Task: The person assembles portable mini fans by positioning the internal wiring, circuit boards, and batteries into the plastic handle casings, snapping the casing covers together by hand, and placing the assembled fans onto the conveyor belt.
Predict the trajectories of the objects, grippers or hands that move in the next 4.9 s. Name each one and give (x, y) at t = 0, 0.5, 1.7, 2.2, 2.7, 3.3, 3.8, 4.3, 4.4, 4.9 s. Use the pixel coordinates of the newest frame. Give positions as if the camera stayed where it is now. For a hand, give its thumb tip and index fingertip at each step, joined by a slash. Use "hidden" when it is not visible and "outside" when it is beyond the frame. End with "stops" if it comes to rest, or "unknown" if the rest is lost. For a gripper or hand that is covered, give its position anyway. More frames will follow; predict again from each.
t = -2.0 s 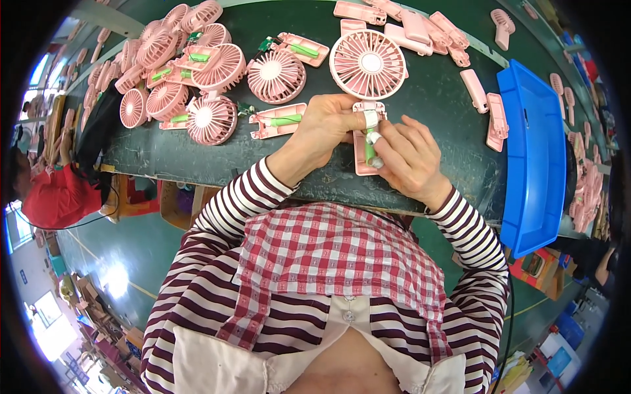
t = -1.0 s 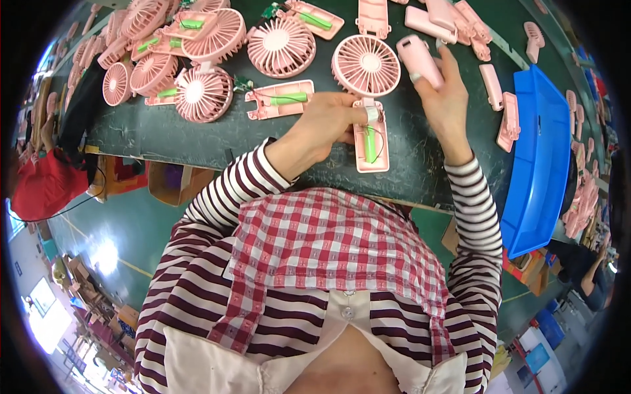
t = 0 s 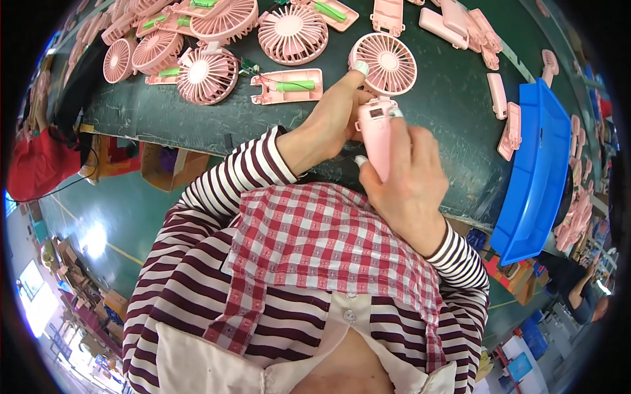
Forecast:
pink mini fan with wired battery handle: (383, 86) (386, 86) (387, 85) (386, 85) (387, 85) (388, 85) (387, 86) (385, 68) (387, 69) (394, 72)
pink handle cover with display window: (378, 134) (383, 129) (386, 132) (388, 131) (389, 129) (389, 129) (389, 131) (390, 121) (392, 122) (398, 125)
left hand: (362, 73)/(389, 102) (366, 78)/(392, 99) (396, 99)/(395, 108) (394, 99)/(395, 107) (380, 76)/(394, 101) (392, 91)/(396, 105) (399, 100)/(396, 107) (393, 87)/(398, 90) (394, 87)/(401, 88) (401, 92)/(410, 90)
right hand: (380, 161)/(399, 117) (378, 150)/(400, 111) (375, 144)/(399, 112) (377, 145)/(400, 113) (384, 147)/(405, 111) (382, 143)/(402, 112) (379, 144)/(402, 112) (386, 128)/(395, 119) (382, 128)/(386, 119) (376, 127)/(380, 116)

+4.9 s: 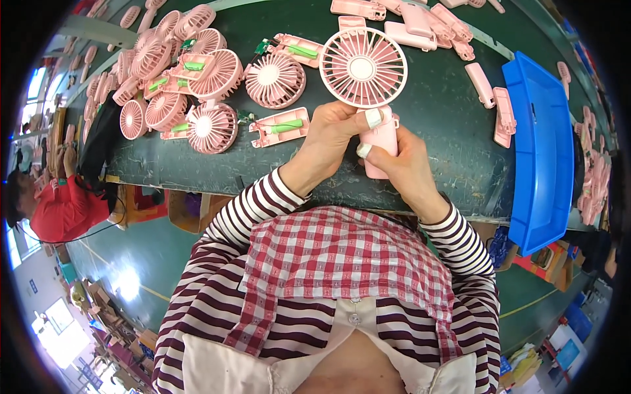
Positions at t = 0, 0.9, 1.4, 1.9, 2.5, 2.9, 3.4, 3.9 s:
pink handle cover with display window: (380, 143) (377, 141) (383, 135) (379, 128) (385, 134) (378, 145) (381, 131) (382, 134)
left hand: (375, 112)/(386, 107) (379, 128)/(384, 111) (378, 117)/(386, 101) (368, 100)/(384, 90) (378, 105)/(389, 99) (375, 117)/(383, 118) (378, 101)/(387, 105) (381, 121)/(386, 107)
right hand: (363, 149)/(367, 138) (370, 149)/(368, 133) (366, 137)/(371, 124) (363, 145)/(378, 129) (371, 136)/(374, 119) (362, 139)/(366, 133) (369, 133)/(370, 124) (371, 137)/(369, 125)

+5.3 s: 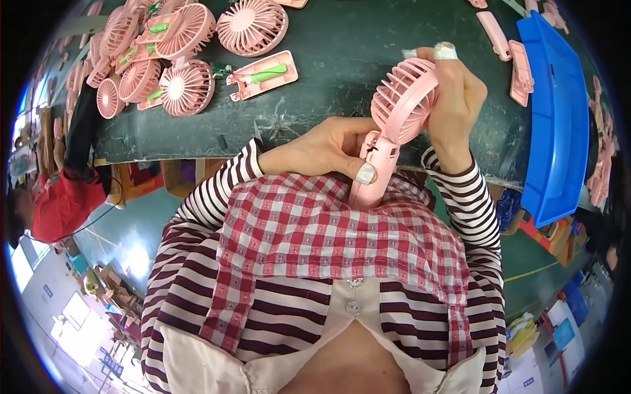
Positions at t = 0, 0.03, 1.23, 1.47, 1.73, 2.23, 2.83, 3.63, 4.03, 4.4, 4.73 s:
pink mini fan with wired battery handle: (396, 124) (396, 124) (345, 41) (341, 43) (368, 37) (409, 41) (361, 61) (365, 54) (380, 53) (366, 34) (364, 40)
pink handle cover with display window: (380, 174) (379, 174) (448, 89) stops
left hand: (376, 177)/(399, 142) (376, 177)/(400, 142) (356, 77)/(366, 69) (346, 74)/(358, 65) (361, 88)/(368, 68) (355, 63)/(357, 53) (353, 96)/(357, 90) (358, 60)/(364, 76) (367, 60)/(381, 74) (358, 46)/(376, 57) (356, 54)/(374, 61)
right hand: (434, 52)/(410, 55) (439, 55)/(413, 57) (397, 67)/(400, 47) (390, 32)/(382, 41) (391, 26)/(380, 22) (447, 44)/(406, 32) (388, 62)/(373, 40) (396, 89)/(390, 80) (393, 97)/(389, 88) (380, 93)/(381, 86) (380, 91)/(381, 81)

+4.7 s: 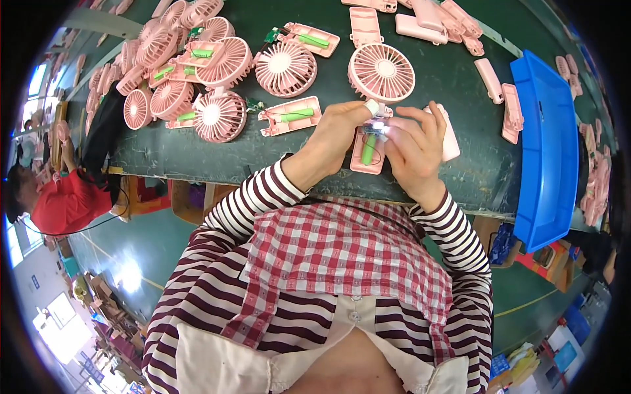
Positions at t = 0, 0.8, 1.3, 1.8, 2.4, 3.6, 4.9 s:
pink mini fan with wired battery handle: (379, 93) (378, 98) (378, 102) (376, 107) (377, 110) (378, 109) (375, 89)
left hand: (371, 104)/(385, 111) (361, 105)/(380, 108) (365, 108)/(385, 115) (377, 127)/(382, 130) (375, 134)/(382, 134) (376, 131)/(383, 132) (379, 110)/(386, 102)
right hand: (390, 138)/(391, 129) (400, 127)/(399, 119) (401, 132)/(396, 122) (396, 142)/(390, 128) (389, 147)/(389, 135) (391, 142)/(391, 132) (376, 129)/(397, 106)

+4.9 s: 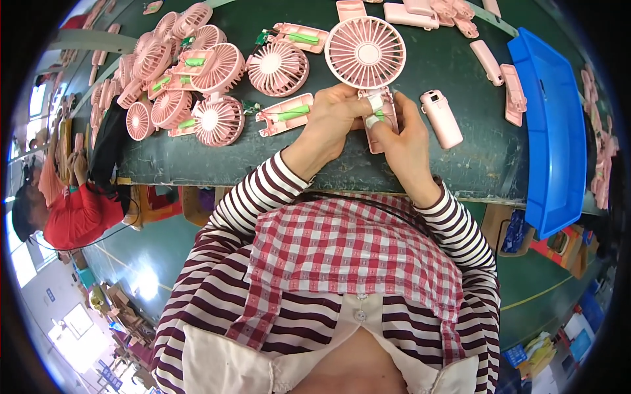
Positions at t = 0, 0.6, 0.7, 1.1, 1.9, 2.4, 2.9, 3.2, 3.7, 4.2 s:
pink mini fan with wired battery handle: (370, 80) (362, 74) (363, 73) (368, 79) (377, 95) (360, 89) (358, 92) stops
pink handle cover with display window: (442, 119) (442, 119) (442, 119) (442, 119) (442, 119) (437, 112) (433, 111) (433, 111) (432, 113) (425, 114)
left hand: (375, 100)/(381, 92) (371, 97)/(377, 90) (371, 94)/(376, 90) (373, 100)/(379, 98) (372, 118)/(380, 112) (359, 107)/(371, 106) (358, 110)/(370, 110) (358, 110)/(371, 109) (359, 109)/(371, 108) (355, 114)/(366, 113)
right hand: (374, 120)/(395, 95) (386, 122)/(409, 81) (391, 126)/(413, 84) (389, 140)/(389, 112) (381, 162)/(375, 139) (414, 136)/(432, 107) (427, 131)/(444, 109) (427, 132)/(444, 110) (420, 134)/(443, 112) (422, 140)/(433, 128)

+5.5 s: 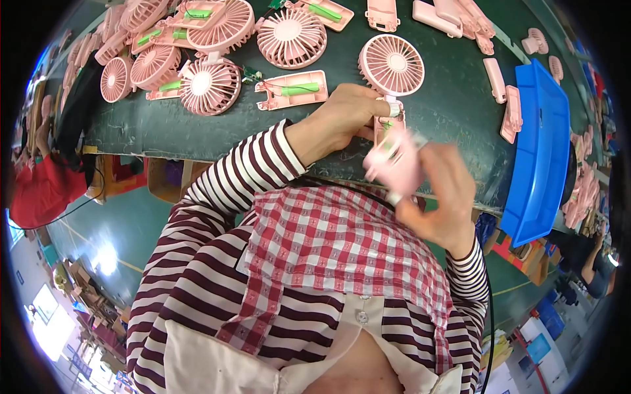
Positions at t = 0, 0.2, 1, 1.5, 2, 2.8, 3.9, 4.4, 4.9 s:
pink mini fan with wired battery handle: (390, 88) (393, 89) (390, 90) (391, 90) (392, 90) (392, 90) (394, 88) (391, 90) (404, 91)
pink handle cover with display window: (393, 163) (349, 192) (367, 153) (452, 133) (385, 135) (392, 131) (390, 139) (392, 142) (404, 140)
left hand: (396, 106)/(396, 111) (393, 107)/(397, 113) (388, 113)/(394, 116) (396, 110)/(398, 114) (380, 74)/(395, 99) (383, 77)/(398, 105) (396, 104)/(399, 110) (396, 108)/(404, 109) (410, 117)/(418, 109)
right hand: (407, 189)/(421, 147) (383, 204)/(377, 169) (381, 181)/(384, 135) (446, 160)/(456, 124) (387, 166)/(405, 127) (387, 152)/(408, 119) (393, 141)/(386, 133) (385, 139)/(385, 131) (385, 141)/(388, 124)

